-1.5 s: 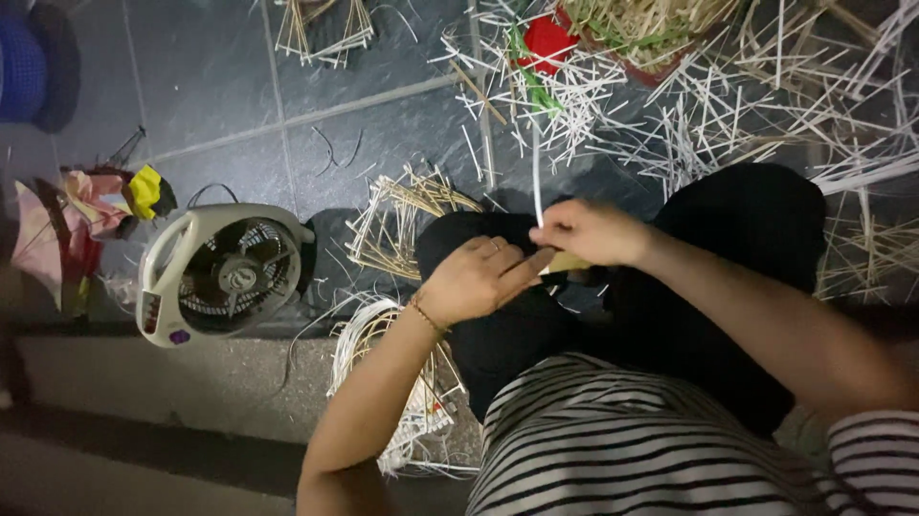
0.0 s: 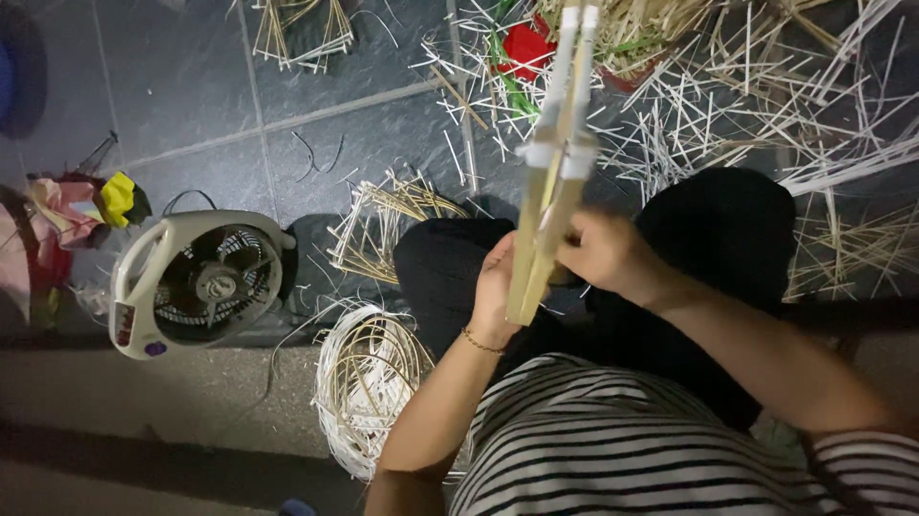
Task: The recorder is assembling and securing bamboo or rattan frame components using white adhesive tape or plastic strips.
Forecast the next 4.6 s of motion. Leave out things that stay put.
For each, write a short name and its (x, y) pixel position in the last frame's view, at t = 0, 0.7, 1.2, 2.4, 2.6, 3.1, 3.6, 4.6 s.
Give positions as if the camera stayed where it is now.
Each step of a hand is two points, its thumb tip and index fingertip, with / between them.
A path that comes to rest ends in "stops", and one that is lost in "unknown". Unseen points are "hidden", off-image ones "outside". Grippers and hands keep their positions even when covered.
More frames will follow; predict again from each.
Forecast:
U-shaped bamboo frame with white crossbars: (553, 172) (541, 172) (526, 184) (537, 176) (541, 184) (537, 177) (554, 177) (471, 157)
white binding strip: hidden hidden (560, 205) (566, 209) (570, 204) (563, 205) (569, 232) (580, 281)
left hand: (521, 241)/(540, 242) (543, 260)/(547, 244) (531, 252)/(544, 251) (543, 252)/(549, 263) (534, 249)/(550, 248) (540, 249)/(547, 247) (525, 241)/(548, 241) (514, 219)/(536, 218)
right hand: (549, 240)/(550, 217) (554, 239)/(554, 225) (552, 234)/(550, 220) (558, 249)/(555, 234) (558, 242)/(557, 227) (558, 239)/(556, 221) (558, 241)/(553, 218) (632, 295)/(623, 285)

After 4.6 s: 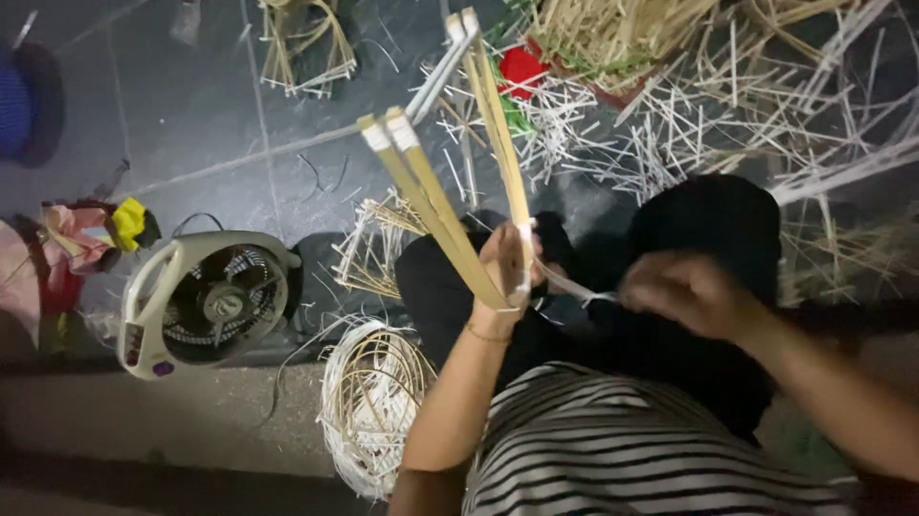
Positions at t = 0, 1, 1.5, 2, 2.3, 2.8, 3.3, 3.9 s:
U-shaped bamboo frame with white crossbars: (467, 172) (463, 182) (475, 159) (470, 227) (503, 204) (571, 172) (616, 168) hidden
white binding strip: (577, 290) (576, 266) (648, 300) (692, 280) (730, 273) hidden hidden hidden
green-handled scissors: hidden hidden (825, 389) (819, 387) (707, 345) (809, 377) hidden hidden
left hand: (511, 230)/(532, 230) (549, 225)/(562, 221) (557, 204)/(595, 203) (593, 216)/(595, 216) (603, 223)/(598, 221) (556, 235)/(554, 207) (564, 260)/(548, 227) (325, 333)/(326, 321)
right hand: (629, 302)/(620, 293) (604, 283)/(608, 309) (816, 399)/(833, 382) (783, 387)/(821, 364) (680, 368)/(717, 314) (813, 400)/(830, 374) (697, 202)/(696, 178) (739, 229)/(733, 211)

